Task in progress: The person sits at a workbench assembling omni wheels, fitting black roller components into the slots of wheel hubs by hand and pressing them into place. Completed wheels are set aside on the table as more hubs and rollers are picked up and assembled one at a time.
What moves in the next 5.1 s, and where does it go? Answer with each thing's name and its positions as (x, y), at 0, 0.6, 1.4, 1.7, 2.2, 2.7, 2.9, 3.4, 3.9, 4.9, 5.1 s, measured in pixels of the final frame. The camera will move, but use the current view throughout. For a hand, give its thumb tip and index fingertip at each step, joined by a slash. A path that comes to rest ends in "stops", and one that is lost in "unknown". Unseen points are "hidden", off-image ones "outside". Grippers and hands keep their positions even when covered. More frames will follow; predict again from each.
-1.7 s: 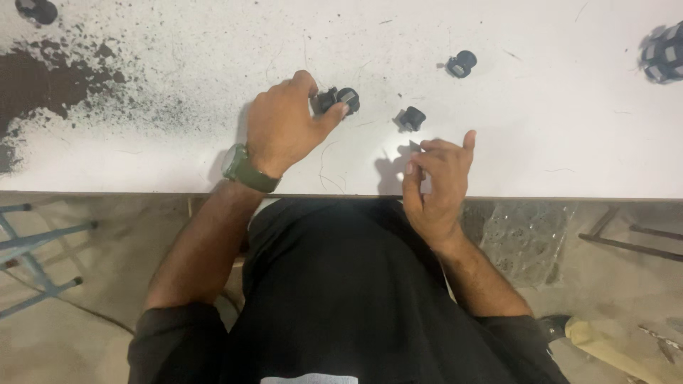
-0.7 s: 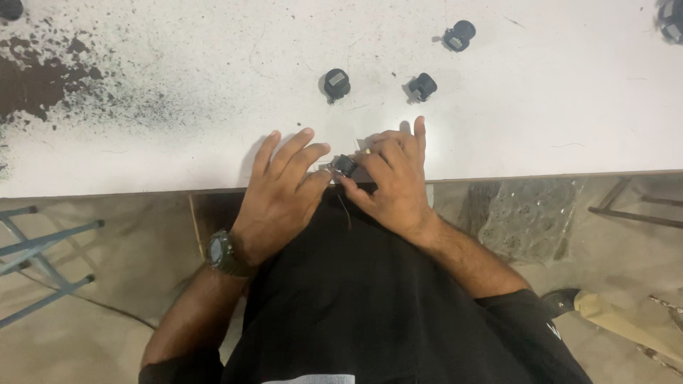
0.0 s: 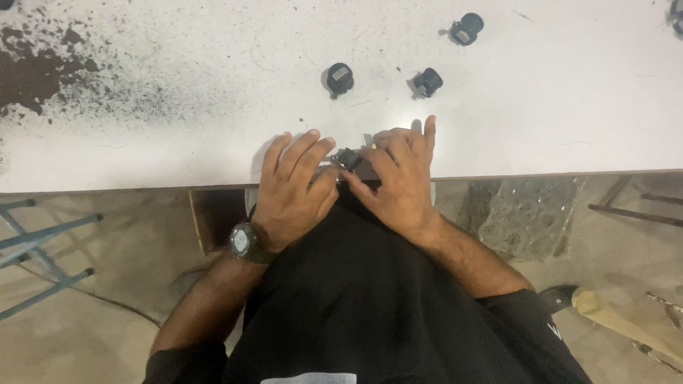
small blade with taped handle: (370, 144) (368, 188) (366, 191) (364, 192) (366, 193) (366, 172) (366, 164) (366, 143) (367, 143) (372, 192) (386, 182)
small black roller: (348, 159) (347, 160) (348, 160) (350, 161) (347, 162) (348, 162) (351, 160) (346, 164) (349, 165) (355, 161) (371, 148)
left hand: (332, 177)/(332, 171) (335, 177)/(334, 176) (333, 176)/(332, 177) (339, 180)/(334, 181) (332, 172)/(330, 172) (332, 176)/(334, 173) (336, 172)/(333, 164) (330, 172)/(328, 165) (335, 170)/(334, 161) (341, 176)/(335, 172) (357, 174)/(351, 159)
right hand: (350, 177)/(362, 152) (359, 182)/(362, 176) (355, 182)/(358, 180) (354, 182)/(358, 180) (356, 184)/(359, 182) (356, 180)/(356, 182) (365, 175)/(361, 175) (350, 178)/(356, 154) (351, 178)/(356, 155) (366, 187)/(361, 179) (381, 170)/(380, 162)

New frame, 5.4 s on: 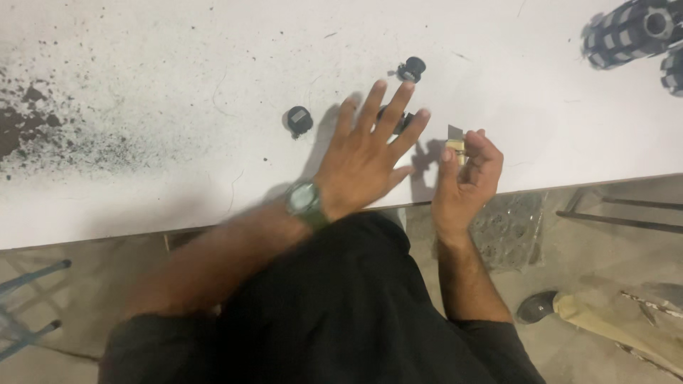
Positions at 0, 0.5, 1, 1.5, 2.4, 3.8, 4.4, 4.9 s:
small blade with taped handle: (456, 142) (446, 134) (280, 74) (354, 148) (352, 189) (342, 198) (349, 189) (349, 189)
small black roller: (299, 119) (299, 119) (280, 33) hidden hidden hidden hidden hidden
black spoked wheel hub: hidden outside outside (130, 155) (317, 178) (305, 185) (309, 186) (312, 186)
black spoked wheel hub: hidden (9, 85) (9, 85) (165, 158) (183, 154) stops
black spoked wheel hub: hidden (47, 99) (47, 99) (172, 164) (185, 160) stops
left hand: (415, 171)/(427, 108) (340, 224)/(352, 172) (37, 30)/outside (216, 176)/(175, 82) (326, 194)/(318, 175) (320, 188)/(317, 181) (314, 185)/(307, 172) (304, 179)/(305, 169)
right hand: (450, 153)/(471, 140) (444, 139)/(444, 139) (282, 89)/(289, 82) (358, 157)/(359, 155) (352, 196)/(364, 181) (335, 196)/(337, 187) (339, 186)/(345, 176) (338, 186)/(342, 178)

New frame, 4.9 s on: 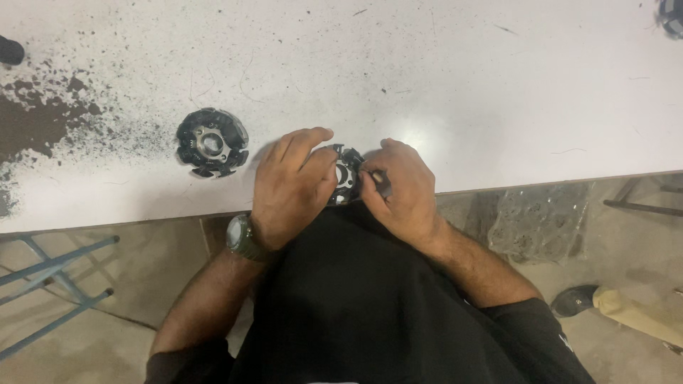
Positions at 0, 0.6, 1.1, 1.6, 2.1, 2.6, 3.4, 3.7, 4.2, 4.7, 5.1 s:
small blade with taped handle: (376, 176) (374, 172) (365, 191) (362, 192) (357, 187) (454, 103) (379, 169) (370, 163) (371, 183) stops
black spoked wheel hub: (337, 174) (340, 175) (343, 178) (336, 180) (328, 181) (410, 93) (442, 65) stops
black spoked wheel hub: (210, 142) (210, 142) (210, 142) (210, 142) (210, 142) (210, 135) (336, 169) stops
left hand: (329, 166)/(330, 156) (336, 173)/(335, 164) (332, 173)/(329, 165) (328, 182)/(325, 172) (330, 182)/(327, 172) (245, 163)/(200, 76) (316, 182)/(308, 177) (336, 206)/(338, 184) (338, 171)/(334, 160) (344, 173)/(338, 166) (337, 170)/(331, 169)
right hand: (364, 173)/(369, 165) (363, 170)/(366, 162) (356, 189)/(360, 183) (354, 190)/(359, 184) (357, 185)/(356, 181) (449, 113)/(463, 106) (370, 167)/(373, 160) (367, 165)/(371, 155) (362, 179)/(365, 170) stops

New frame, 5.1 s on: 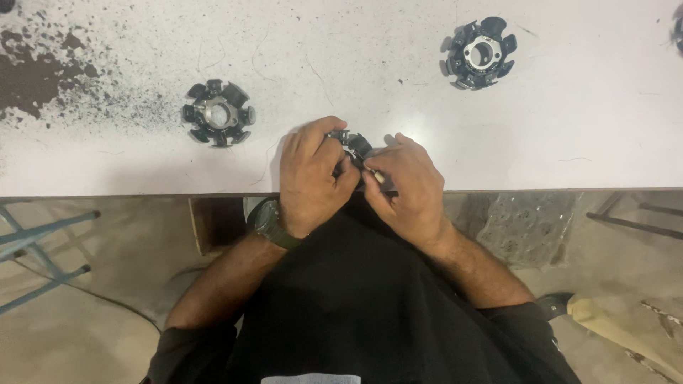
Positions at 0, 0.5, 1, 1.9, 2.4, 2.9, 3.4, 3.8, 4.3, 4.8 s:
small blade with taped handle: (377, 175) (383, 172) (381, 162) (371, 184) (434, 123) (374, 161) (364, 161) (363, 173) stops
black spoked wheel hub: (345, 159) (344, 161) (342, 160) (350, 168) (399, 114) (424, 84) stops
black spoked wheel hub: (218, 113) (218, 113) (218, 113) (218, 113) (218, 113) (321, 157) (324, 159) (328, 161) stops
left hand: (345, 160)/(339, 158) (341, 157)/(330, 136) (336, 162)/(336, 149) (334, 170)/(334, 157) (283, 138)/(237, 91) (351, 178)/(322, 147) (302, 200)/(296, 174) (330, 160)/(325, 145) (336, 165)/(333, 156) (332, 158)/(327, 155)
right hand: (367, 173)/(372, 161) (375, 167)/(378, 159) (369, 159)/(376, 151) (362, 178)/(365, 172) (423, 117)/(429, 112) (373, 166)/(381, 158) (357, 161)/(360, 152) (353, 170)/(356, 159) stops

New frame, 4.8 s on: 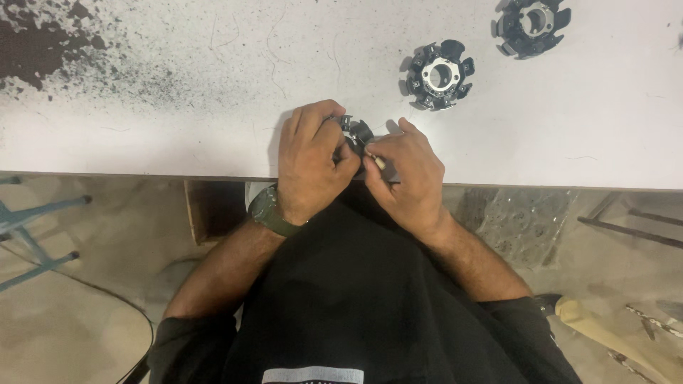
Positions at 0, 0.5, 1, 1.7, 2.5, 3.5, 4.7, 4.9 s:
small blade with taped handle: (377, 160) (384, 159) (384, 152) (384, 146) (377, 165) (366, 161) (571, 138) (555, 128)
black spoked wheel hub: (534, 21) (534, 21) (534, 21) (534, 21) (534, 21) (534, 21) (623, 17) (652, 17)
black spoked wheel hub: (440, 75) (440, 75) (440, 75) (440, 75) (440, 75) (440, 75) (634, 6) (666, 8)
black spoked wheel hub: (345, 145) (345, 147) (348, 146) (355, 148) (360, 156) (357, 152) outside outside
left hand: (343, 147)/(339, 143) (345, 144)/(334, 132) (344, 145)/(336, 124) (349, 141)/(349, 134) (342, 145)/(343, 134) (330, 145)/(327, 129) (602, 58)/outside outside
right hand: (367, 158)/(372, 147) (376, 152)/(381, 145) (374, 147)/(380, 138) (377, 146)/(380, 134) (368, 165)/(373, 154) (366, 160)/(368, 152) (564, 147)/(587, 142) (555, 134)/(558, 131)

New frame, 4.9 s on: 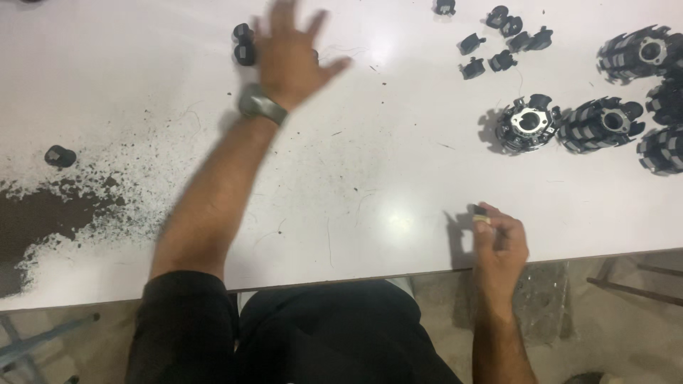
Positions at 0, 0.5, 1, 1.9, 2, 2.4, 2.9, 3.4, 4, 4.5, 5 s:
small blade with taped handle: (480, 215) (354, 236) (388, 232) (352, 273) (376, 235) (347, 240) (348, 244) (360, 248) (344, 284) (344, 285) (345, 290)
small black roller: (295, 101) (324, 154) (322, 218) (329, 262) (330, 261) (334, 262) (331, 262) stops
bunch of small black rollers: (256, 45) (295, 133) (276, 180) stops
left hand: (361, 59)/outside (329, 164)/(327, 146) (326, 236)/(324, 210) (328, 274)/(333, 253) (330, 272)/(333, 251) (320, 272)/(331, 253) (314, 277)/(315, 263) (281, 323)/(274, 300) (320, 273)/(318, 264) stops
right hand: (482, 221)/(484, 218) (356, 241)/(361, 237) (389, 242)/(397, 232) (348, 306)/(349, 289) (365, 265)/(364, 248) (339, 272)/(341, 253) (336, 275)/(346, 257) (343, 274)/(350, 261) (338, 278)/(340, 273) (336, 279)/(337, 275) (336, 283)/(337, 284)

